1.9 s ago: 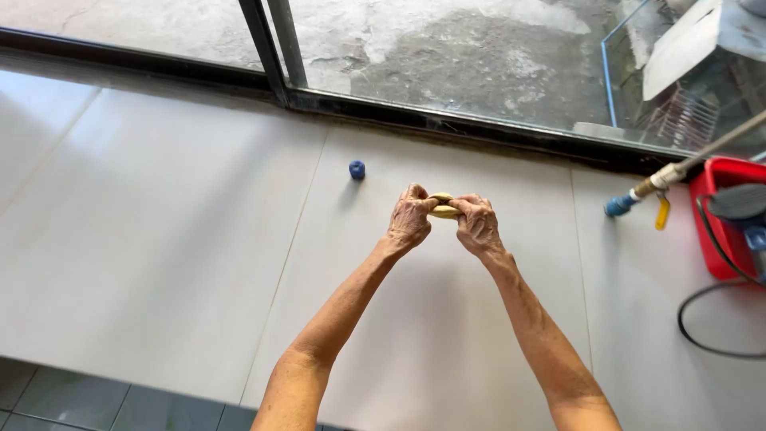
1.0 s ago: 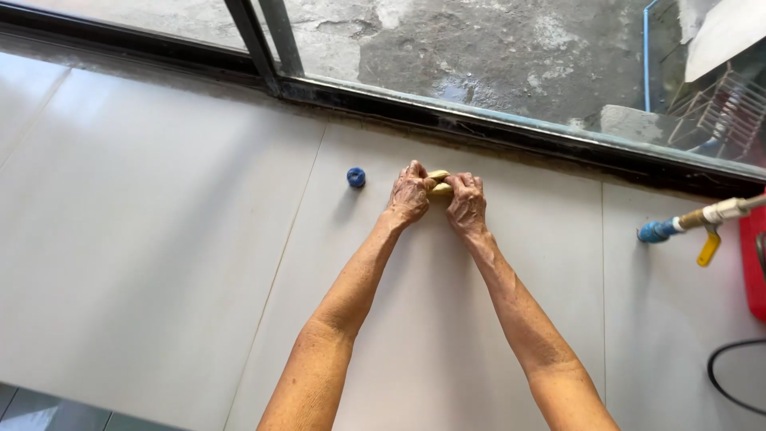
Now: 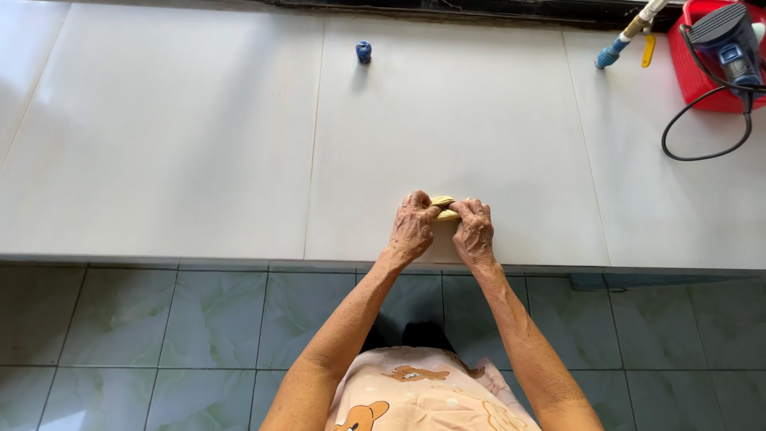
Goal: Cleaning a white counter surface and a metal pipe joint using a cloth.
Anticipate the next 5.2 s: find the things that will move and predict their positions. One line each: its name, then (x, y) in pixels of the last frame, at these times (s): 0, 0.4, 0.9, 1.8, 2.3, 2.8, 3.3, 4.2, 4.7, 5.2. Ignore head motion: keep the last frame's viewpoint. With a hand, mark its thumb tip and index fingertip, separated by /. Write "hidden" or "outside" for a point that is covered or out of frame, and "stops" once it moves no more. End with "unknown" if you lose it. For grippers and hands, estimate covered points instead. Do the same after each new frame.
folded yellow cleaning cloth: (444, 208) (448, 256) (435, 237) (402, 179) (413, 281) (448, 230) (491, 161) (582, 22) (560, 25) (469, 10)
left hand: (425, 222)/(442, 206) (429, 271)/(445, 255) (413, 256)/(429, 235) (388, 193)/(402, 182) (391, 294)/(411, 284) (427, 236)/(450, 222) (470, 170)/(488, 159) (578, 33)/(581, 26) (552, 35)/(559, 31) (465, 31)/(471, 16)
right hand: (466, 219)/(452, 205) (469, 262)/(455, 251) (455, 238)/(441, 230) (425, 185)/(410, 174) (434, 279)/(418, 273) (474, 237)/(457, 225) (512, 164)/(499, 156) (584, 33)/(586, 25) (564, 29)/(563, 24) (479, 19)/(475, 10)

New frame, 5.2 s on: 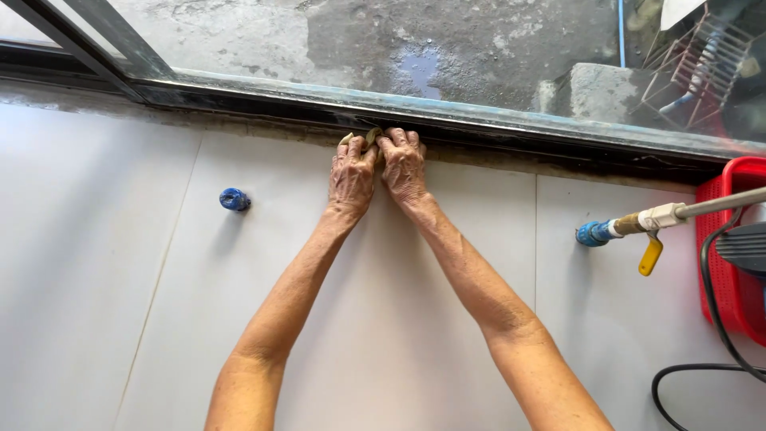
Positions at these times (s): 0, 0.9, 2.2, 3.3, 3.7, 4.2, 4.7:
folded yellow cleaning cloth: (372, 139) (493, 180) (480, 200) (484, 153) (478, 197) (456, 392) (452, 274)
left hand: (368, 167)/(375, 146) (470, 191)/(492, 184) (449, 213)/(474, 205) (465, 160)/(483, 148) (454, 204)/(474, 202) (416, 407)/(452, 395) (426, 285)/(447, 273)
right hand: (387, 151)/(380, 138) (515, 191)/(502, 175) (502, 209)/(484, 197) (506, 159)/(491, 148) (504, 208)/(487, 194) (488, 394)/(472, 380) (479, 279)/(462, 266)

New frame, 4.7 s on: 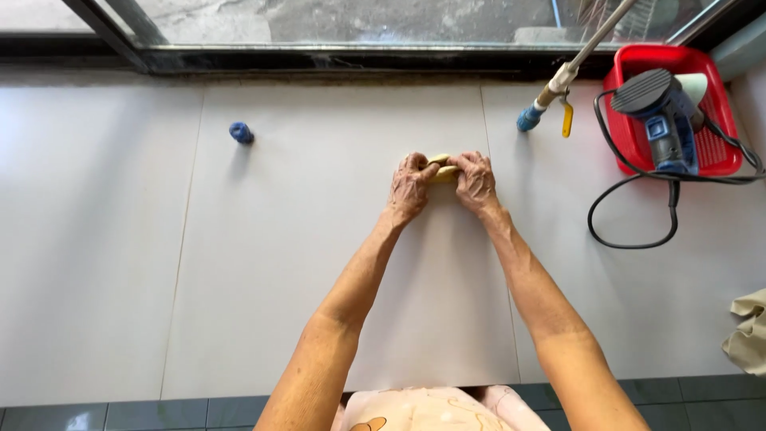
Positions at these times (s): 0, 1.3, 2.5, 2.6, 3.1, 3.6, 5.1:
folded yellow cleaning cloth: (443, 168) (422, 272) (432, 362) (433, 395) outside (495, 379) (482, 97)
left hand: (423, 180)/(439, 167) (401, 291)/(419, 279) (402, 387)/(428, 370) (404, 424)/(430, 400) outside (472, 400)/(491, 381) (480, 102)/(479, 99)
right hand: (464, 169)/(450, 161) (448, 281)/(433, 269) (460, 366)/(442, 355) (462, 399)/(444, 388) outside (517, 376)/(503, 364) (487, 106)/(488, 101)

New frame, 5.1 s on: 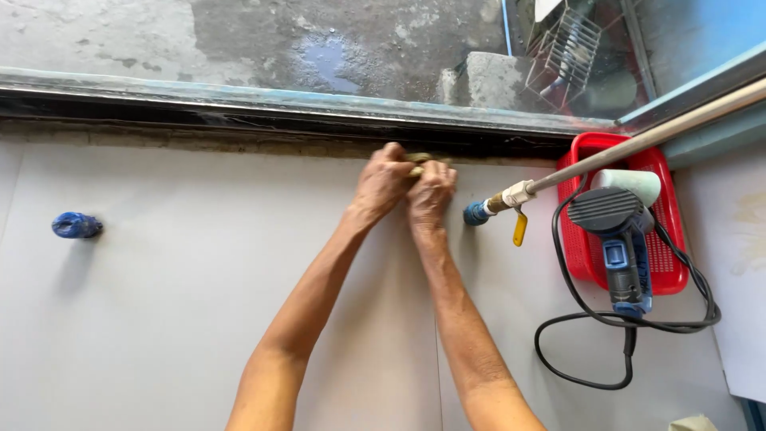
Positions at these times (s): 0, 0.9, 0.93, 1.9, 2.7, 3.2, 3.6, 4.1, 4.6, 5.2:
folded yellow cleaning cloth: (418, 165) (412, 199) (410, 200) (494, 156) (480, 168) (486, 150) (471, 169) (477, 155) (476, 168) (480, 145)
left hand: (414, 176)/(413, 171) (396, 224)/(406, 211) (398, 222)/(410, 206) (480, 178)/(493, 162) (455, 195)/(470, 190) (477, 158)/(474, 150) (452, 185)/(465, 177) (462, 157)/(472, 151) (459, 173)/(477, 171) (469, 143)/(476, 142)
right hand: (424, 173)/(425, 168) (426, 209)/(423, 192) (425, 207)/(421, 191) (508, 215)/(531, 188) (485, 203)/(485, 200) (485, 162)/(484, 149) (481, 186)/(483, 176) (485, 162)/(480, 149) (486, 179)/(484, 168) (489, 151)/(486, 139)

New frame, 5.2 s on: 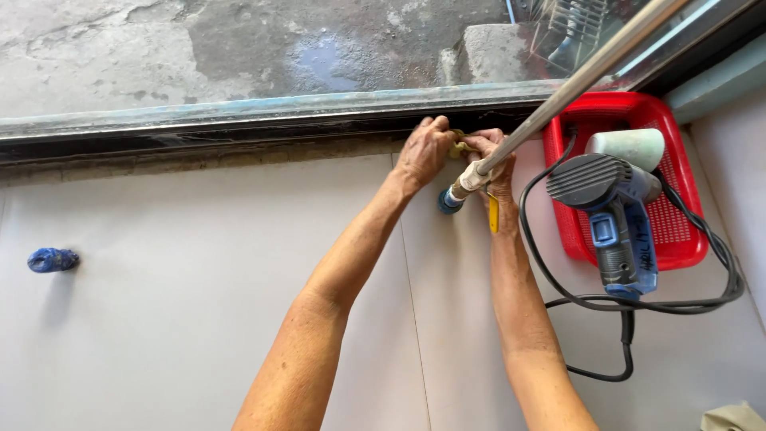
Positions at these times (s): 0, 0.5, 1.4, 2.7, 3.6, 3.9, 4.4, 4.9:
folded yellow cleaning cloth: (460, 145) (458, 180) (454, 176) (423, 180) (400, 136) (396, 206) (376, 236) (347, 216)
left hand: (446, 145)/(454, 142) (444, 190)/(458, 187) (441, 182)/(454, 181) (418, 212)/(422, 205) (382, 165)/(388, 155) (379, 229)/(383, 224) (365, 236)/(380, 225) (327, 245)/(341, 225)
right hand: (471, 149)/(466, 137) (470, 203)/(467, 193) (464, 205)/(464, 191) (416, 229)/(410, 201) (405, 158)/(399, 140) (398, 224)/(407, 196) (382, 231)/(385, 218) (369, 237)/(354, 220)

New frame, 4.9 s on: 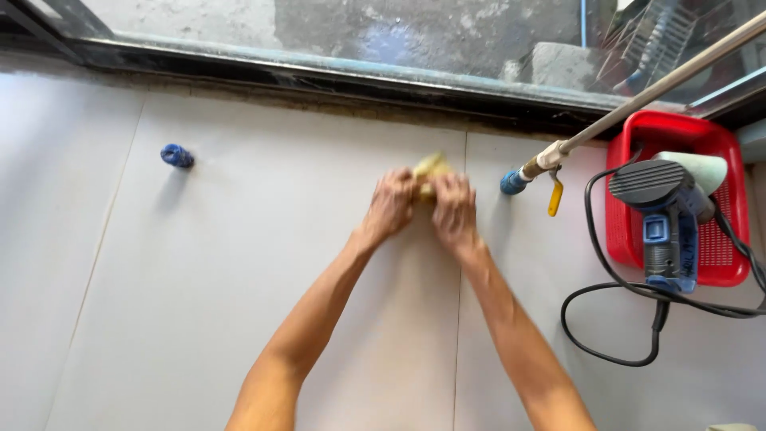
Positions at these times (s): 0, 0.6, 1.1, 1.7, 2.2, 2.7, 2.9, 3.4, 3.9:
folded yellow cleaning cloth: (429, 175) (433, 155) (426, 132) (416, 239) (417, 186) (420, 129) (416, 188) (431, 169) (420, 195)
left hand: (404, 197)/(421, 181) (419, 162)/(431, 143) (413, 143)/(425, 125) (407, 243)/(410, 228) (403, 189)/(415, 175) (405, 143)/(414, 127) (396, 199)/(409, 181) (410, 170)/(419, 163) (399, 207)/(414, 191)
right hand: (445, 196)/(434, 179) (448, 154)/(440, 135) (437, 140)/(430, 124) (429, 246)/(421, 225) (437, 200)/(426, 180) (438, 138)/(425, 124) (444, 200)/(426, 186) (444, 172)/(435, 160) (441, 201)/(425, 191)

